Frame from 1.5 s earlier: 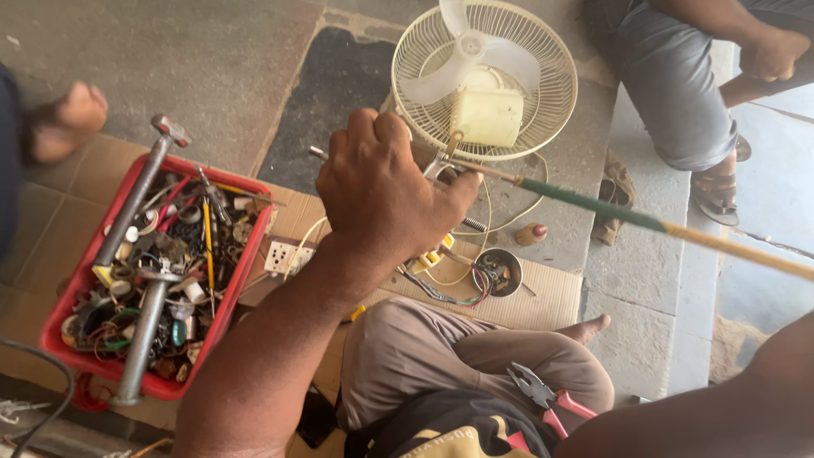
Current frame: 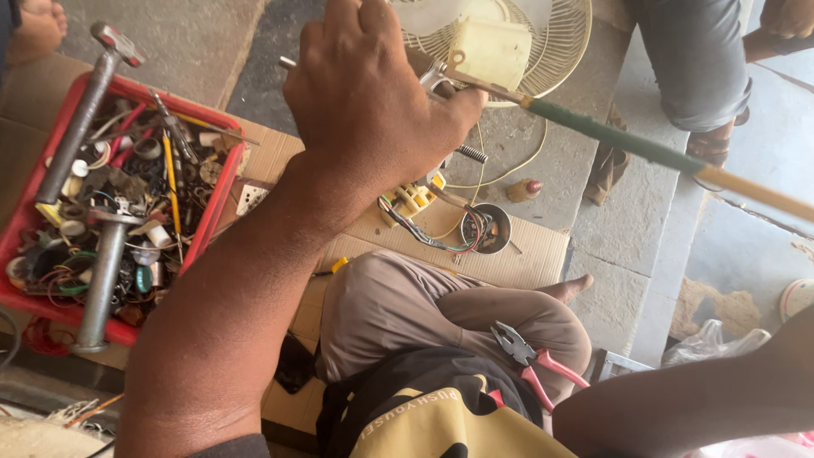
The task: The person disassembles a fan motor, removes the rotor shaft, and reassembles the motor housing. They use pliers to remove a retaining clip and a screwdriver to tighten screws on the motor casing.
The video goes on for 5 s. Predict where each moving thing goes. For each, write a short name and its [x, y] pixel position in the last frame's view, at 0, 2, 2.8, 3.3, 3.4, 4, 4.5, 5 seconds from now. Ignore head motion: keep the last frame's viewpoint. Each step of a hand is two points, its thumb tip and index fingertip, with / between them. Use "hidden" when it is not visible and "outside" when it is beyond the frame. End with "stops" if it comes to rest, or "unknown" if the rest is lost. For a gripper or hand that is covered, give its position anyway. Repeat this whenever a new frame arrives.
long green and yellow screwdriver: [702, 169] [578, 190] [584, 284] [548, 218] [553, 216] [544, 203] stops
metal fan motor: [407, 76] hidden [423, 78] [410, 33] [406, 29] [400, 23] [393, 21] [389, 18]
right hand: [774, 269]/[761, 267] [685, 334]/[686, 299] [650, 381]/[649, 356] [649, 333]/[630, 312] [630, 341]/[636, 314] [607, 347]/[625, 316] stops

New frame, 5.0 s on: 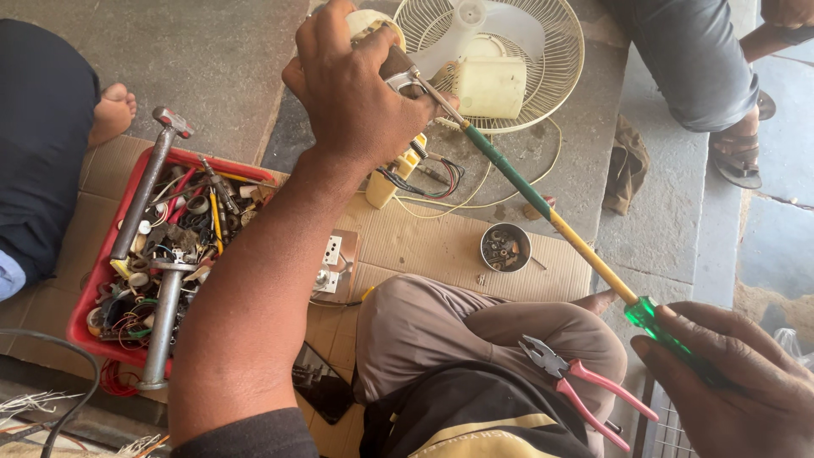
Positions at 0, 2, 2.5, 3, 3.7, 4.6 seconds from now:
long green and yellow screwdriver: [551, 215] [519, 259] [499, 174] [511, 185] [524, 210] [463, 243]
metal fan motor: [392, 69] hidden [353, 41] [378, 46] [400, 59] [379, 63]
right hand: [642, 352]/[659, 320] [594, 450]/[584, 404] [596, 311]/[608, 266] [599, 320]/[600, 261] [605, 338]/[591, 300] [534, 371]/[527, 341]

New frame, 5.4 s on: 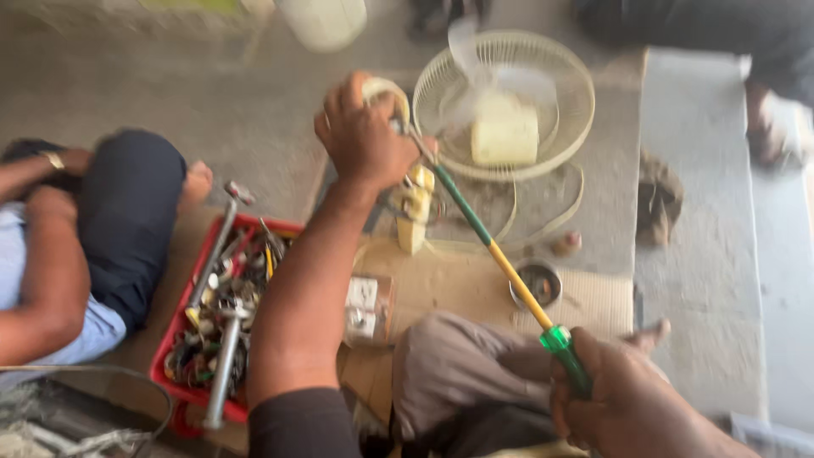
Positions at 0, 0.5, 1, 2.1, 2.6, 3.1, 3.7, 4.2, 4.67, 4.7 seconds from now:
long green and yellow screwdriver: [492, 244] [575, 257] [536, 275] [540, 261] [542, 260] [558, 233] [561, 171] [538, 188] [629, 172] [625, 170]
metal fan motor: [385, 120] [388, 121] [395, 123] [404, 120] [404, 120] [402, 119] [390, 129] [386, 128] [386, 139] [386, 138]
left hand: [434, 148]/[401, 113] [434, 140]/[373, 93] [449, 137]/[388, 91] [457, 140]/[394, 89] [459, 139]/[396, 89] [457, 135]/[388, 88] [443, 133]/[360, 101] [444, 138]/[347, 103] [412, 199]/[356, 97] [411, 199]/[355, 98]
right hand: [565, 397]/[571, 374] [667, 353]/[668, 336] [640, 367]/[633, 341] [641, 354]/[639, 321] [647, 357]/[640, 324] [718, 279]/[722, 249] [636, 154]/[647, 157] [598, 169]/[607, 159] [659, 168]/[658, 166] [650, 167]/[652, 167]

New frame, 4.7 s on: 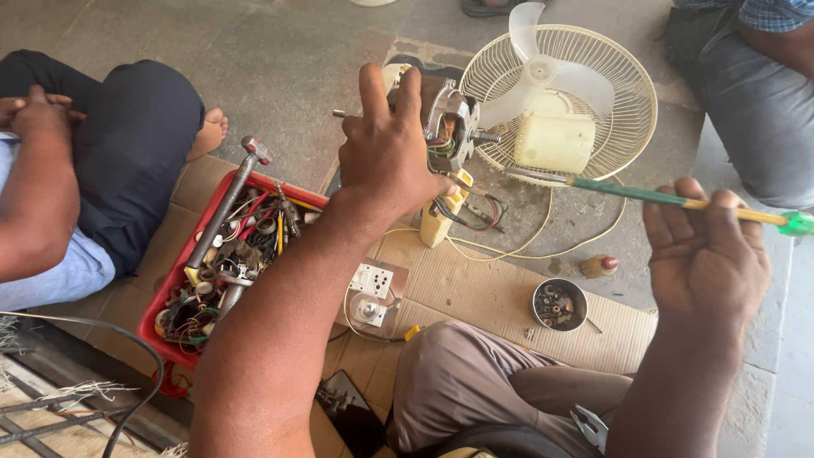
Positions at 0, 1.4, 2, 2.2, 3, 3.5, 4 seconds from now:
long green and yellow screwdriver: [684, 202] [607, 196] [609, 193] [612, 193] [597, 201] [605, 193] [605, 190]
left hand: [447, 192]/[409, 69] [443, 187]/[401, 70] [438, 189]/[398, 72] [438, 189]/[397, 72] [433, 192]/[392, 72] stops
right hand: [714, 204]/[717, 204] [613, 204]/[630, 191] [597, 175]/[604, 170] [594, 183]/[605, 173] [571, 178]/[580, 186] [555, 178]/[562, 171] [534, 188]/[548, 175]

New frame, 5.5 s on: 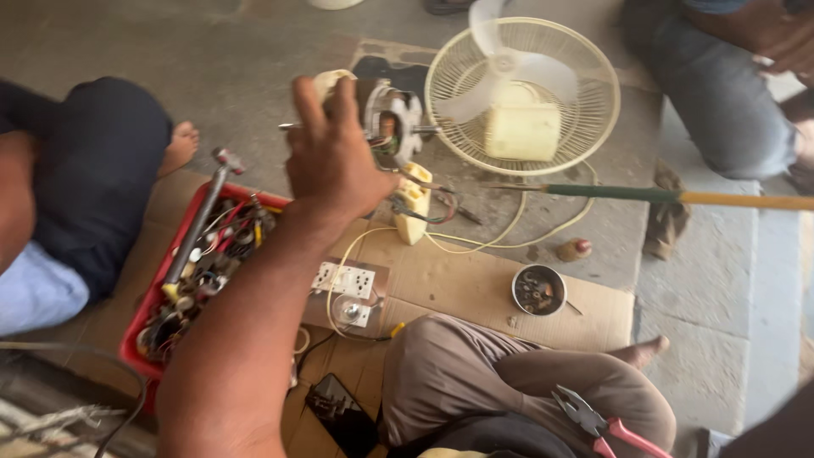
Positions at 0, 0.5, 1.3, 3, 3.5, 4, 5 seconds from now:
long green and yellow screwdriver: [680, 197] [567, 184] [563, 176] hidden hidden [561, 169] [523, 209]
metal fan motor: [382, 121] [382, 125] [382, 124] [385, 121] [386, 123] [387, 120] [382, 103]
left hand: [397, 184]/[341, 80] [396, 187]/[344, 79] [399, 188]/[343, 76] [397, 182]/[345, 73] [394, 180]/[344, 64] [394, 177]/[344, 63] [417, 121]/[353, 55]
right hand: [791, 200]/outside [748, 208]/[738, 214] [739, 197]/[729, 192] unknown

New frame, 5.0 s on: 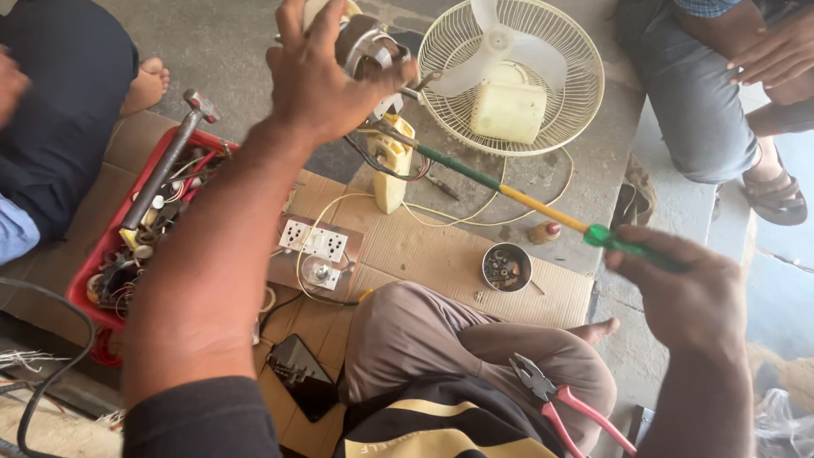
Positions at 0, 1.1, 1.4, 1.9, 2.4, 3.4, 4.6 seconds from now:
long green and yellow screwdriver: [500, 187] [515, 229] [513, 215] [510, 233] [440, 248] [393, 214] [397, 213]
metal fan motor: [370, 61] [434, 58] [424, 72] [404, 71] [382, 69] [335, 50] [345, 51]
left hand: [405, 85]/[344, 4] [461, 66]/[429, 54] [456, 64]/[434, 69] unknown
right hand: [623, 261]/[632, 236] [616, 321]/[591, 298] [611, 341]/[617, 295] [600, 366]/[594, 329] [499, 384]/[495, 354] [443, 389]/[435, 343] [457, 374]/[458, 341]

